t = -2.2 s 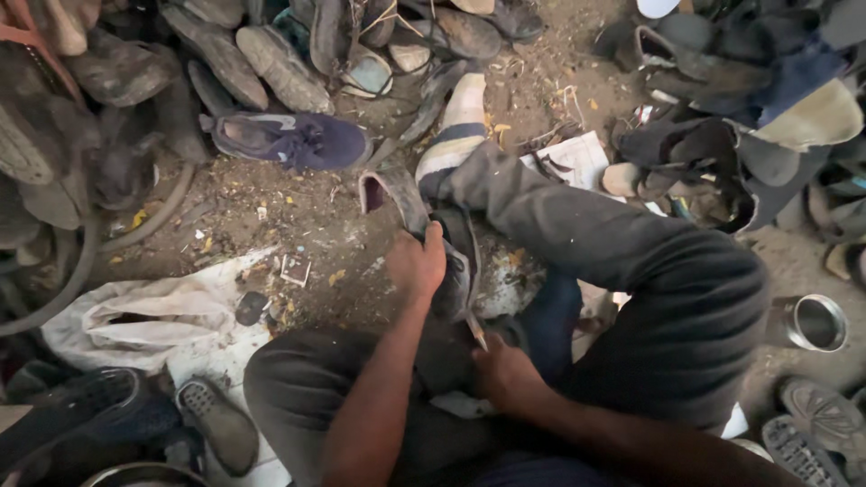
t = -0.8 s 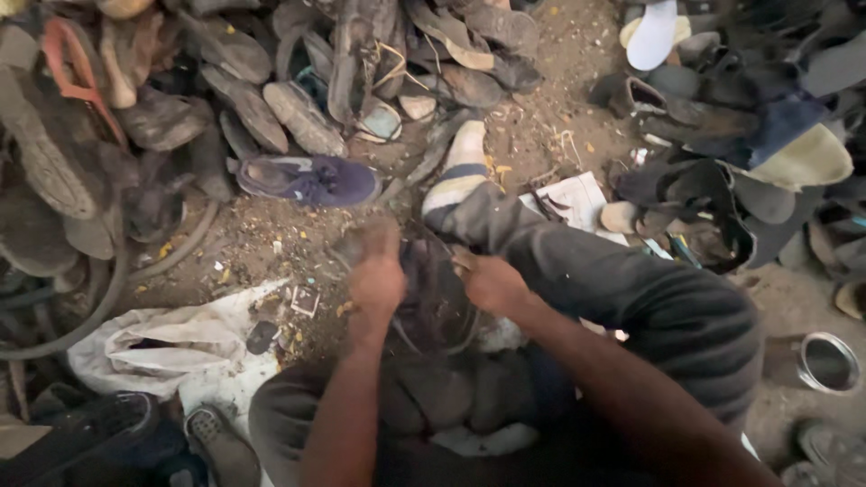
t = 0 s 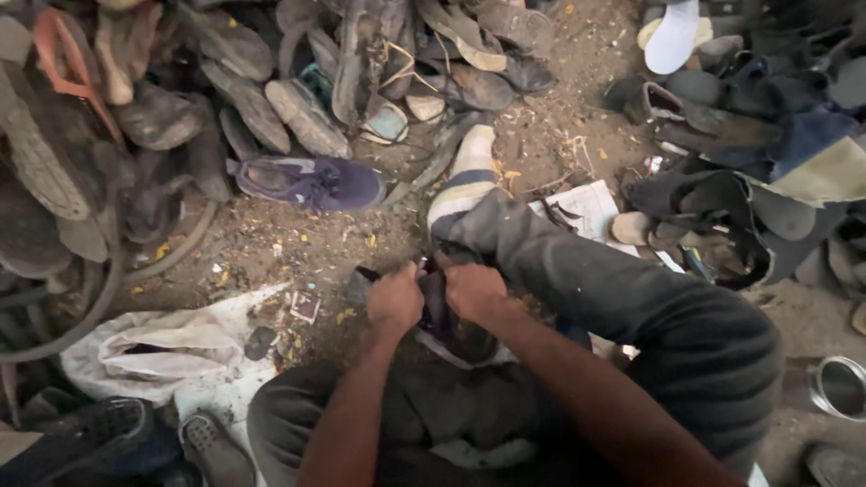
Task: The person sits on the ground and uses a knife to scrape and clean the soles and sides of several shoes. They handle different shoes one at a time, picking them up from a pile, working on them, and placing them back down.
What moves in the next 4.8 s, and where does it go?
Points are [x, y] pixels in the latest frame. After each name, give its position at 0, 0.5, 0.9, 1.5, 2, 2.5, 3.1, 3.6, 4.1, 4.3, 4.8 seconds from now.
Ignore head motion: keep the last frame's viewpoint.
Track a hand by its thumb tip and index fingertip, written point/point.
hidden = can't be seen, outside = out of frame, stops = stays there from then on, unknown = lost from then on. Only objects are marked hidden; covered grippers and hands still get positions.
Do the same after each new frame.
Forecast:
knife: [436, 264] [418, 261] [442, 283] [454, 263] [450, 304] [436, 317] [465, 350] [518, 353] [506, 303] [540, 295] [529, 305]
dark gray shoe upper: [430, 308] [427, 308] [405, 327] [384, 321] [376, 334] [362, 343] [375, 356] [371, 392] outside hidden hidden
dark worn shoe sole: [463, 291] [458, 271] [461, 296] [461, 296] [461, 296] [461, 296] [461, 296] [461, 296] [461, 296] [465, 299] [302, 383]
left hand: [417, 270]/[411, 273] [413, 281]/[409, 280] [383, 309]/[373, 309] [448, 297]/[428, 285] [418, 307]/[409, 303] [426, 350]/[416, 318] [435, 369]/[438, 347] [428, 433]/[431, 418] [685, 267]/[700, 204] [457, 298]/[423, 291] [304, 468]/[296, 424]
right hand: [453, 282]/[449, 275] [460, 310]/[462, 306] [458, 310]/[450, 292] [466, 291]/[463, 271] [462, 323]/[458, 307] [458, 343]/[454, 329] [480, 370]/[472, 353] [554, 390]/[541, 371] [531, 334]/[529, 315] [545, 322]/[544, 301] [538, 334]/[533, 312]

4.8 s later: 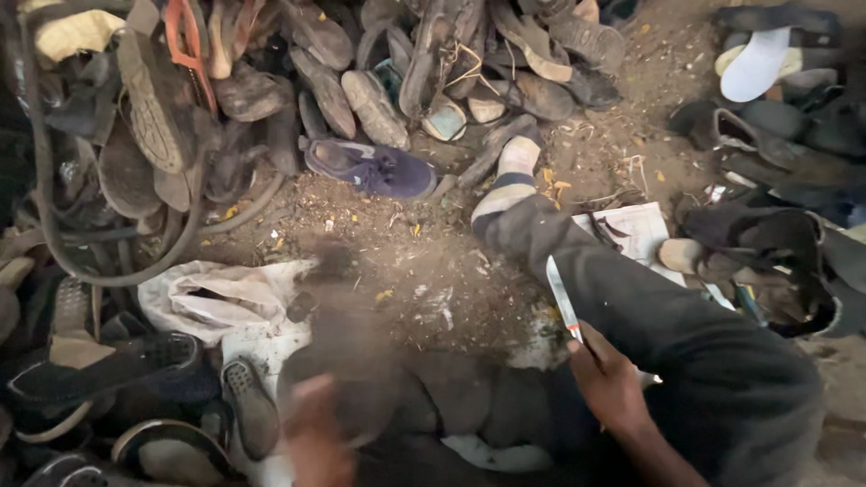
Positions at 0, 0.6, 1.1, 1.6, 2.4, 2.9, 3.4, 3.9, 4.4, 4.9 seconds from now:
knife: [567, 313] [534, 313] [530, 317] [536, 323] [474, 279] [486, 319] [470, 319] [485, 310] [494, 337] [507, 347]
purple sneaker: [371, 168] [394, 179] [443, 260] [451, 260] [457, 253] [456, 259] [456, 259] [481, 261] [492, 265] [502, 270]
left hand: [333, 414]/[333, 373] [362, 193]/[357, 181] [447, 307]/[456, 294] [449, 297]/[447, 282] [453, 301]/[453, 288] [440, 277]/[434, 272] [445, 283]/[441, 277] [476, 296]/[473, 290] [487, 300]/[488, 298] [495, 312]/[502, 304]
right hand: [571, 342]/[571, 321] [544, 340]/[545, 328] [539, 356]/[541, 333] [542, 357]/[548, 330] [480, 328]/[482, 297] [496, 346]/[494, 325] [471, 336]/[473, 335] [488, 342]/[489, 341] [496, 377]/[498, 365] [512, 381]/[513, 362]

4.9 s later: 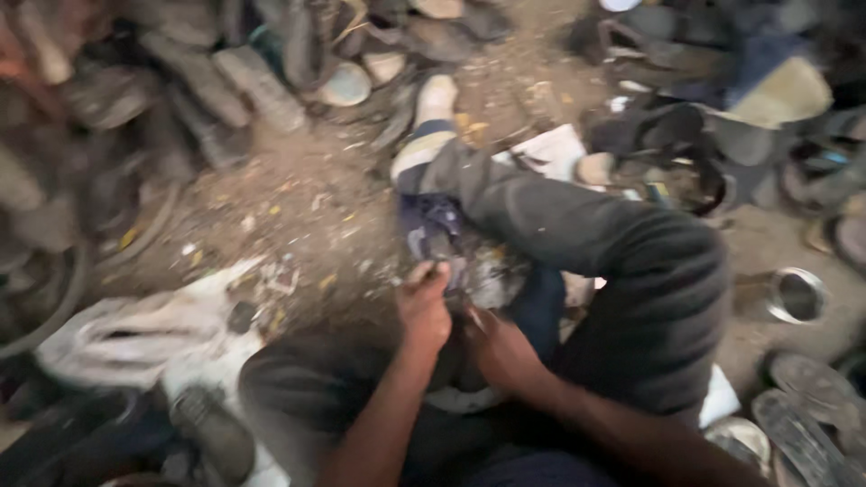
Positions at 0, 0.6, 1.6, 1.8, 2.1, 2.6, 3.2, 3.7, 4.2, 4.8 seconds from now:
knife: [464, 308] [459, 323] [482, 311] [480, 300] [479, 301] [490, 317] [439, 262] [435, 296] [456, 259] [439, 275]
purple sneaker: [433, 237] [431, 234] [457, 228] [463, 233] [457, 228] [441, 241] [360, 256] [350, 252] [384, 270] [366, 265]
left hand: [439, 280]/[444, 270] [426, 264]/[427, 259] [484, 260]/[477, 249] [481, 255]/[480, 250] [478, 241]/[473, 240] [447, 307]/[451, 303] [418, 250]/[408, 253] [390, 235]/[385, 227] [426, 216]/[410, 218] [410, 250]/[401, 246]
right hand: [477, 339]/[474, 320] [455, 336]/[456, 331] [478, 321]/[481, 313] [472, 323]/[475, 324] [473, 323]/[476, 318] [495, 333]/[495, 330] [448, 286]/[446, 275] [436, 306]/[431, 289] [457, 274]/[456, 264] [442, 294]/[434, 280]

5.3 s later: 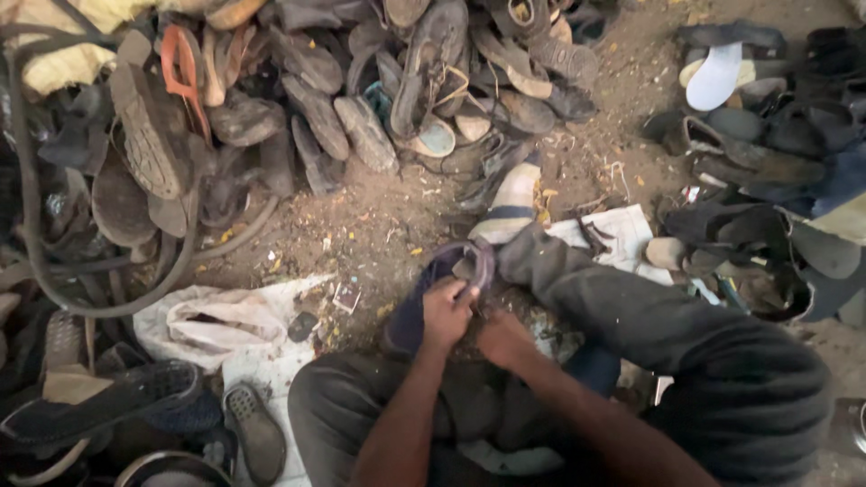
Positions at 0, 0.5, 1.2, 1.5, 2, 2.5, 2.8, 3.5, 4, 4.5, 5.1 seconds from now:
knife: [476, 313] [485, 320] [492, 336] [508, 316] [517, 297] [515, 288] [513, 286] [522, 320] [519, 343] [500, 336] [509, 359]
purple sneaker: [433, 292] [440, 286] [448, 274] [452, 279] [475, 274] [481, 278] [482, 280] [489, 272] [494, 275] [489, 271] [447, 278]
left hand: [474, 288]/[466, 285] [480, 283]/[467, 287] [459, 297]/[448, 273] [464, 288]/[455, 274] [491, 282]/[480, 273] [505, 288]/[476, 265] [502, 299]/[482, 275] [502, 299]/[486, 278] [507, 301]/[490, 272] [501, 297]/[493, 276] [471, 310]/[486, 292]
right hand: [492, 353]/[493, 345] [497, 361]/[497, 349] [507, 366]/[505, 354] [517, 342]/[517, 336] [523, 311]/[522, 298] [522, 299]/[522, 286] [520, 294]/[518, 285] [528, 329]/[525, 314] [525, 360]/[521, 343] [509, 365]/[507, 348] [525, 381]/[527, 379]

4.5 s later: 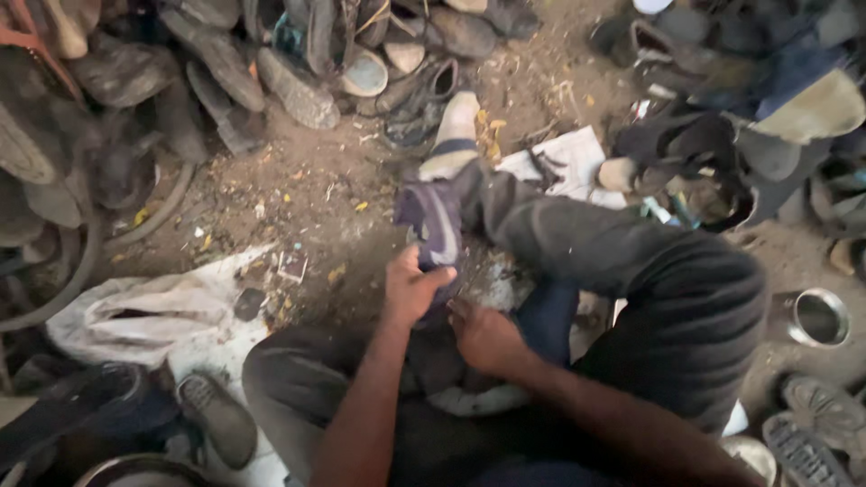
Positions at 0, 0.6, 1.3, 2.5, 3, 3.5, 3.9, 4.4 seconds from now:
knife: [452, 307] [464, 327] [487, 281] [481, 326] [470, 297] [454, 295] [480, 283] [383, 219]
purple sneaker: [432, 243] [388, 256] [390, 244] [398, 261] [400, 260] [395, 253] [385, 274] [383, 296]
beige insole: hidden [430, 256] [425, 216] [429, 237] [430, 230] [430, 224] [428, 235] [413, 230]
left hand: [448, 270]/[437, 248] [418, 287]/[432, 265] [442, 268]/[441, 265] [462, 260]/[456, 257] [457, 259]/[452, 254] [439, 269]/[438, 266] [400, 228]/[369, 221] [395, 245]/[386, 236]
right hand: [465, 336]/[461, 318] [482, 348]/[484, 343] [502, 302]/[497, 287] [489, 353]/[482, 329] [468, 340]/[466, 330] [455, 331]/[448, 315] [491, 305]/[484, 279] [413, 244]/[400, 228]

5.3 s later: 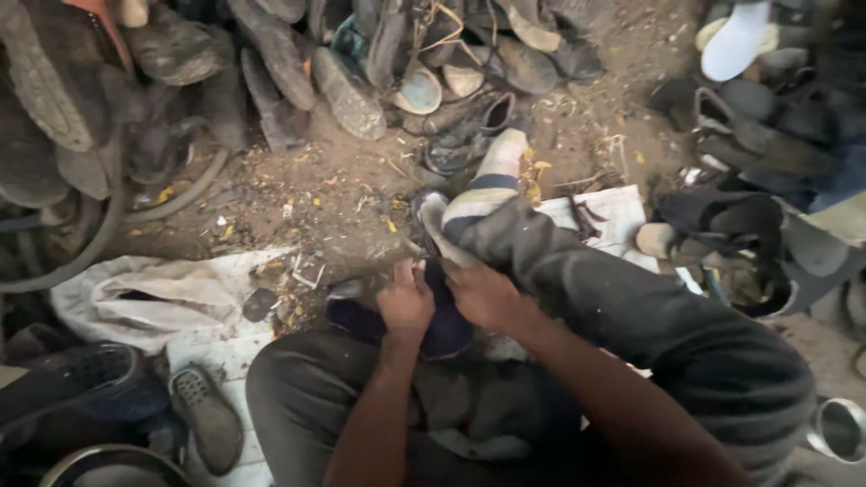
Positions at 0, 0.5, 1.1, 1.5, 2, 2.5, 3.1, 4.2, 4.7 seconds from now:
knife: [440, 265] [495, 309] [464, 307] [503, 348] [488, 330] [494, 364] [458, 361] [474, 325] [477, 345]
purple sneaker: [406, 318] [415, 330] [419, 342] [400, 362] [407, 362] [403, 426] [415, 481] hidden hidden
beige insole: [445, 241] [463, 278] [468, 277] [468, 277] [468, 277] [468, 277] [468, 277] [443, 273] [395, 262]
left hand: [424, 267]/[417, 266] [447, 304]/[414, 283] [453, 328]/[437, 324] [451, 354]/[445, 346] [457, 369]/[451, 362] [470, 403]/[457, 403] [477, 450]/[462, 443] [434, 282]/[421, 260] [378, 296]/[369, 300]
right hand: [468, 300]/[467, 290] [517, 329]/[508, 309] [492, 335]/[476, 303] [541, 372]/[520, 350] [503, 352]/[486, 321] [508, 378]/[497, 349] [486, 396]/[484, 392] [487, 346]/[485, 338] [492, 364]/[492, 354]

